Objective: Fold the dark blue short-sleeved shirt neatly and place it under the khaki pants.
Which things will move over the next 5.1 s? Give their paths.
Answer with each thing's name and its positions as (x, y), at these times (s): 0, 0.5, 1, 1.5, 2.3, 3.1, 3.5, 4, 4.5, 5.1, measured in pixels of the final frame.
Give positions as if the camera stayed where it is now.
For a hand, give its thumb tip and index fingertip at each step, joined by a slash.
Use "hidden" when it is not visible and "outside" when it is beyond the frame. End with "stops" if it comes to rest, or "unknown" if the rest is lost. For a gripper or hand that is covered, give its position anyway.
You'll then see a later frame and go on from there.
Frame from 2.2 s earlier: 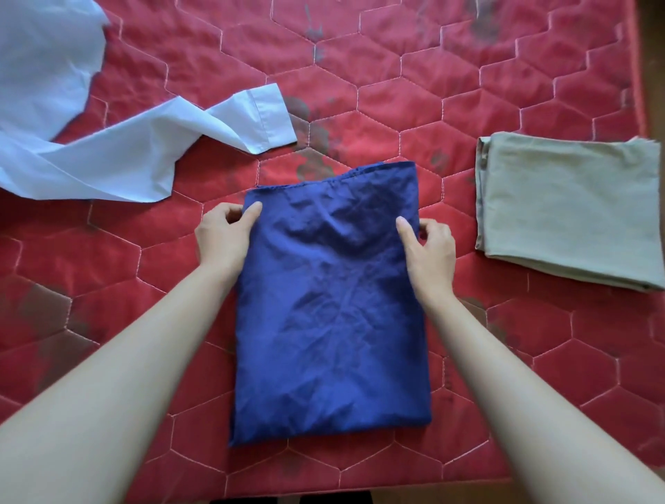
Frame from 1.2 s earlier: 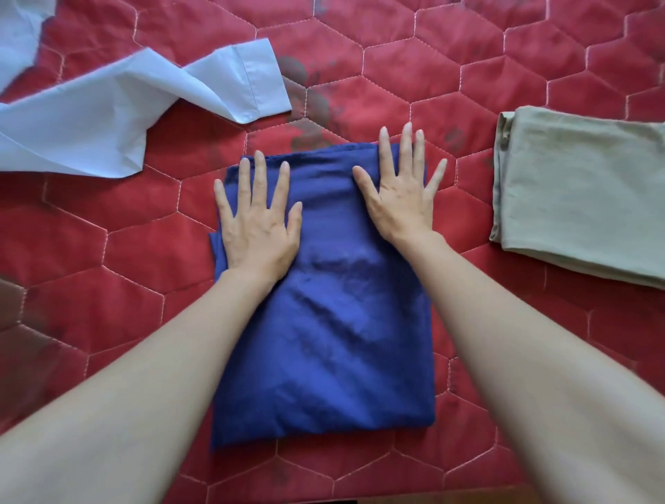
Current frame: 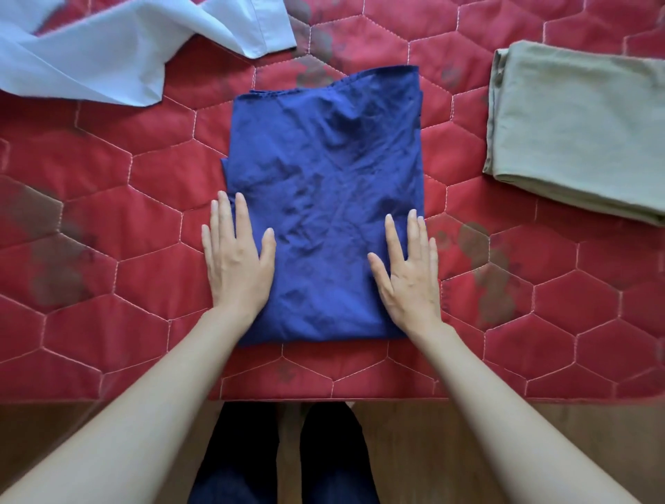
dark blue short-sleeved shirt: (326, 213) (325, 203) (329, 211) (329, 161) (324, 154) (321, 148) (322, 165) (406, 258) (524, 267) (540, 271)
left hand: (267, 230)/(236, 195) (277, 337)/(283, 300) (233, 301)/(246, 293) (246, 108)/(247, 93) (300, 140)/(293, 110) (254, 149)/(225, 106) (258, 154)/(242, 121) (354, 255)/(342, 226) (503, 268)/(488, 237) (534, 266)/(539, 229)
right hand: (373, 253)/(391, 218) (387, 325)/(369, 293) (422, 292)/(421, 290) (400, 83)/(403, 76) (316, 118)/(317, 93) (374, 147)/(404, 99) (373, 157)/(398, 116) (462, 263)/(501, 229) (595, 279)/(636, 252) (584, 261)/(614, 230)

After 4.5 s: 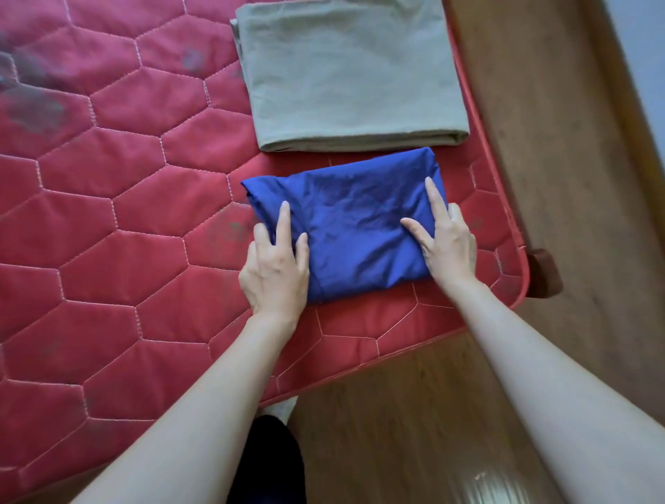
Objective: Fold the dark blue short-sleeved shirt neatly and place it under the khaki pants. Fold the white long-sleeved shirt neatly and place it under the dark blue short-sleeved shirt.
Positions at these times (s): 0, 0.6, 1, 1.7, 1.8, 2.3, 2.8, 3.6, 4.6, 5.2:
dark blue short-sleeved shirt: (351, 227) (364, 227) (366, 234) (409, 214) stops
left hand: (302, 238)/(284, 212) (334, 225)/(327, 186) (299, 227)/(293, 196) outside outside outside outside outside outside outside
right hand: (405, 217)/(431, 178) (388, 202)/(407, 163) (373, 200)/(390, 170) outside outside outside outside outside (43, 248)/(94, 212) outside

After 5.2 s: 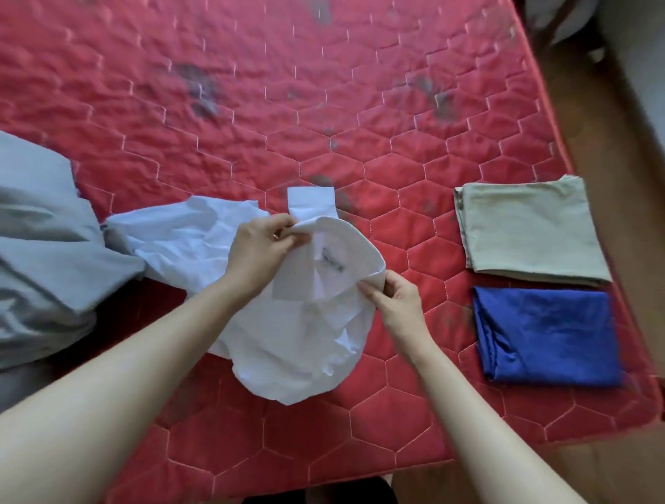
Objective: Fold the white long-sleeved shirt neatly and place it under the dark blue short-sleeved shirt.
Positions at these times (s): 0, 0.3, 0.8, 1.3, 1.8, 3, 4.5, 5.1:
white long-sleeved shirt: (281, 307) (263, 227) hidden hidden hidden hidden hidden hidden
left hand: (306, 237)/(302, 243) outside unknown
right hand: (358, 284)/(359, 284) outside unknown

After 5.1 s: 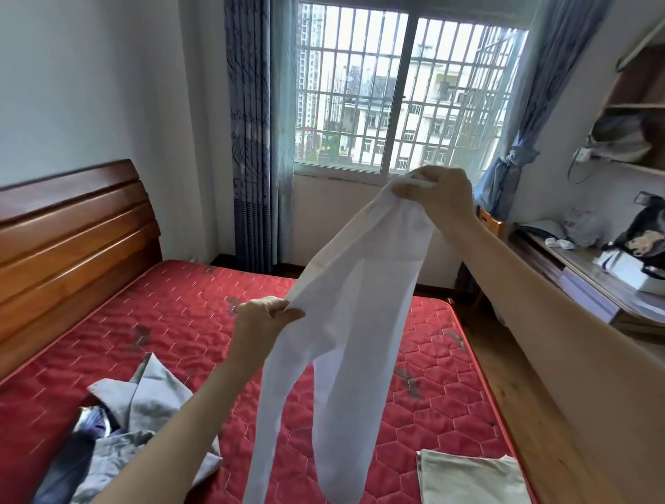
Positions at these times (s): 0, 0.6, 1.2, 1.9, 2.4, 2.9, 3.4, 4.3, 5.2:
white long-sleeved shirt: (353, 333) (400, 356) (321, 449) (315, 444) (314, 454) (325, 477) (335, 484) (335, 491) (333, 495)
left hand: (303, 308)/(300, 316) (309, 341)/(318, 328) (280, 432)/(286, 425) (273, 407)/(274, 410) (273, 410)/(271, 408) outside/(302, 503) outside (327, 501)/(324, 482) outside
right hand: (390, 186)/(401, 182) (472, 205)/(476, 193) (336, 367)/(338, 365) (306, 375)/(311, 364) (304, 397)/(307, 382) (354, 484)/(359, 468) outside (346, 489)/(343, 473) outside

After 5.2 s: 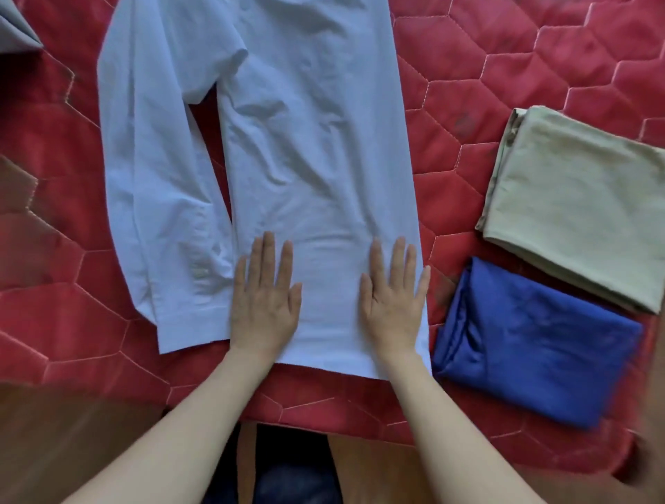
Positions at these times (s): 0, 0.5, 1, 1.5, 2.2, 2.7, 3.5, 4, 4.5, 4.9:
white long-sleeved shirt: (317, 156) (317, 158) (292, 146) (280, 142) (243, 74) (202, 44) (225, 93) (188, 92) (148, 96) (186, 115)
left hand: (294, 283)/(282, 245) (305, 252)/(301, 212) (138, 217)/(83, 171) (111, 216)/(144, 232) (247, 140)/(257, 157) (123, 95)/(86, 73) outside (91, 326)/(106, 298) (6, 235)/(36, 221) (0, 298)/outside
right hand: (369, 274)/(382, 244) (335, 257)/(345, 221) (150, 315)/(182, 260) (171, 286)/(163, 272) (270, 182)/(270, 189) (217, 237)/(238, 176) (359, 256)/(384, 216) (56, 346)/(4, 275) outside/(10, 269) (138, 320)/(131, 318)

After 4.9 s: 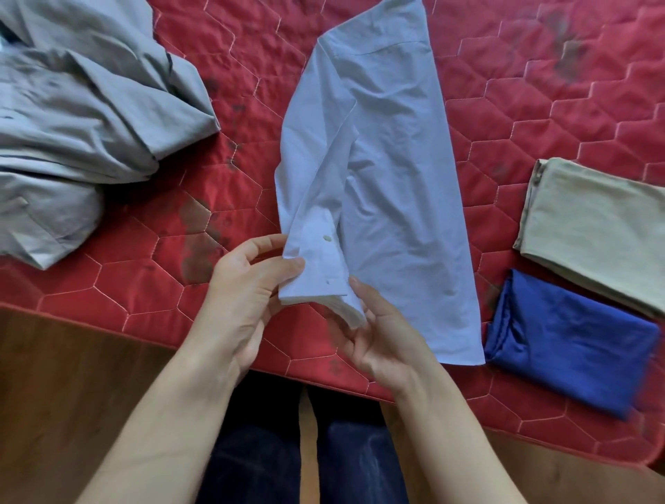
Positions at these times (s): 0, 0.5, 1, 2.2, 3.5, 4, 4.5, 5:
white long-sleeved shirt: (384, 182) (345, 196) (255, 212) (341, 184) (380, 149) (373, 151) (368, 156) (369, 156)
left hand: (303, 263)/(296, 238) (241, 252)/(240, 257) (79, 254)/(83, 251) (244, 218)/(234, 181) (268, 111)/(266, 113) (324, 164)/(302, 144) (327, 129)/(318, 113) (307, 121)/(303, 97)
right hand: (345, 281)/(325, 286) (291, 268)/(280, 273) (132, 282)/(137, 277) (283, 204)/(306, 188) (413, 39)/(428, 46) (373, 110)/(384, 88) stops

